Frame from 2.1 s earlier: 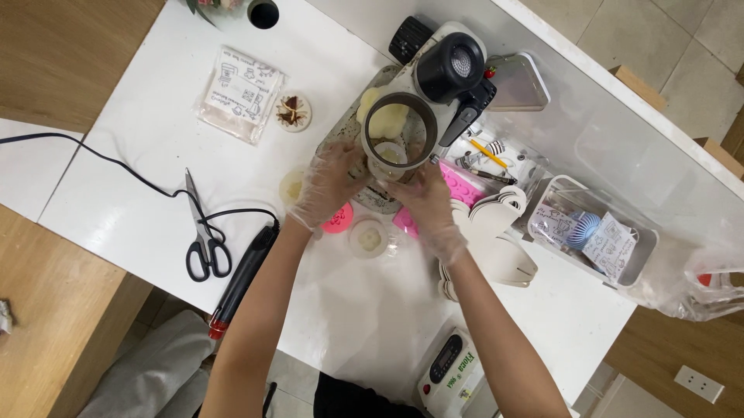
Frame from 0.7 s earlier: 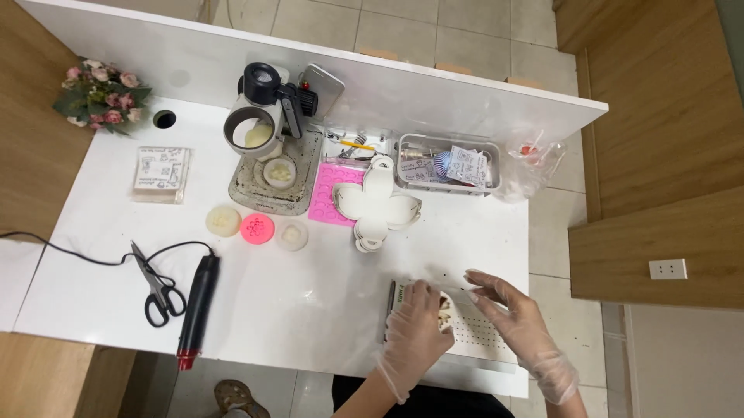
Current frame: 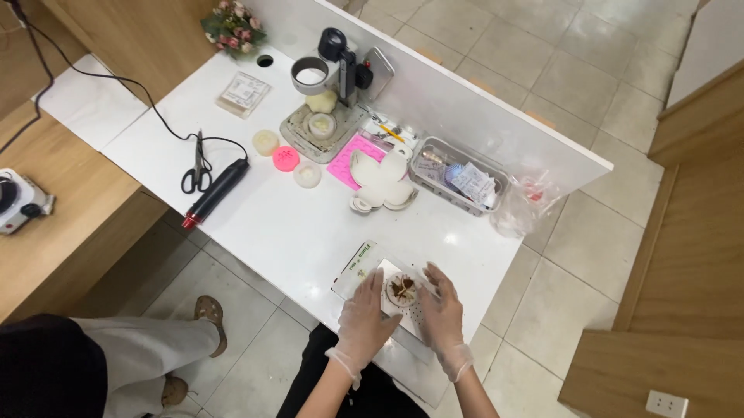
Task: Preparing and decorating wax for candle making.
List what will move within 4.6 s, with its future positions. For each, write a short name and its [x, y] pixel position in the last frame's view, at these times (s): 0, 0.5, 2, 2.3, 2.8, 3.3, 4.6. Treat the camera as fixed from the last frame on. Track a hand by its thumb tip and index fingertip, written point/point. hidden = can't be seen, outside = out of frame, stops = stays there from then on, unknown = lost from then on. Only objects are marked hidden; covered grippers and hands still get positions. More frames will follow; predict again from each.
round white silicone mold: [401, 289] [401, 289] [410, 298] [413, 309] [418, 329] [429, 349] [421, 355]
bunch of brown dried flower petals: [401, 288] [401, 288] [410, 297] [413, 301] [416, 309] stops
left hand: [400, 319]/[376, 271] [403, 307]/[378, 261] [393, 260]/[404, 251] [416, 258]/[439, 246] [426, 278]/[454, 273] [421, 280]/[447, 276] [424, 279]/[446, 274]
right hand: [421, 287]/[430, 265] [428, 285]/[436, 264] [406, 291]/[445, 260] [414, 309]/[413, 276] [415, 338]/[421, 289] [427, 341]/[448, 292] [432, 342]/[444, 289]

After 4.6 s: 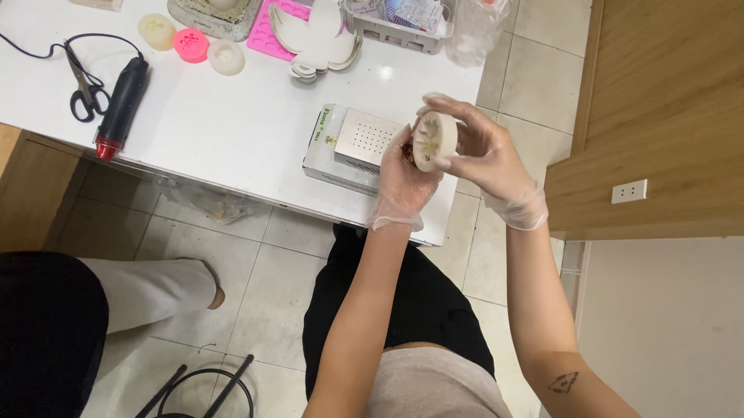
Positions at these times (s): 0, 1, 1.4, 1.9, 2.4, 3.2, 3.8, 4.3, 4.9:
round white silicone mold: [434, 140] [384, 148] [374, 151] stops
bunch of brown dried flower petals: [409, 151] [336, 184] [343, 188] [344, 187] [344, 189] [373, 185] [371, 194] [375, 196] [343, 194]
single brown dried petal: hidden hidden hidden hidden hidden hidden [389, 175] [394, 179] [384, 150]
left hand: [405, 130]/[426, 116] [327, 167]/[341, 146] [335, 172]/[350, 151] [338, 170]/[352, 150] [338, 172]/[352, 150] [365, 163]/[386, 149] [365, 176]/[389, 159] [369, 177]/[393, 162] [336, 176]/[359, 158]
right hand: [436, 165]/[432, 102] [390, 170]/[398, 153] [387, 154]/[386, 148] [387, 152]/[381, 149] [399, 156]/[401, 151] [385, 184]/[374, 165] [400, 181]/[400, 172] [400, 190]/[399, 177] [392, 149]/[389, 143]

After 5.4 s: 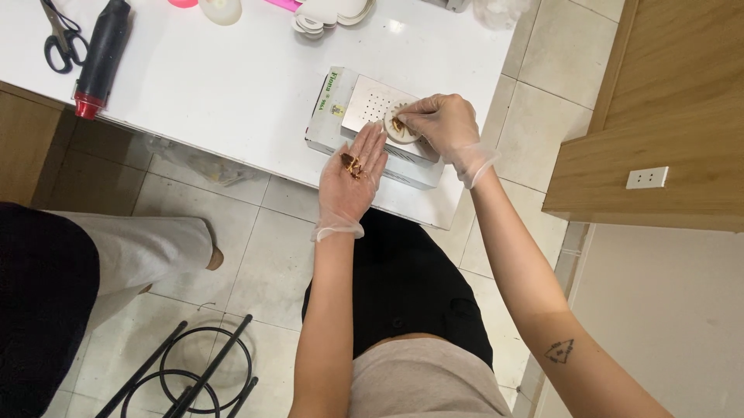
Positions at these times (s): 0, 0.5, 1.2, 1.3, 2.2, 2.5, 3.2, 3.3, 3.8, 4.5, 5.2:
bunch of brown dried flower petals: [351, 165] [354, 166] [353, 164] [352, 165] [354, 161] [363, 162] [374, 176] [371, 177] [365, 177] [354, 175] [358, 170]
single brown dried petal: hidden hidden hidden hidden hidden hidden [388, 133] [401, 110] [399, 112] [402, 116] [410, 110]
left hand: [345, 145]/[370, 126] [345, 145]/[372, 126] [347, 145]/[372, 125] [346, 146]/[371, 126] [345, 141]/[371, 123] [353, 140]/[374, 129] [362, 150]/[387, 138] [361, 152]/[387, 135] [354, 152]/[380, 134] [341, 151]/[367, 132] [355, 140]/[372, 127]
right hand: [403, 120]/[405, 115] [406, 116]/[407, 106] [404, 123]/[411, 113] [404, 125]/[410, 113] [383, 153]/[381, 134] [364, 167]/[360, 151] [397, 131]/[393, 120] [412, 110]/[411, 97] [409, 111]/[407, 103] [412, 115]/[409, 108] [421, 112]/[415, 101]

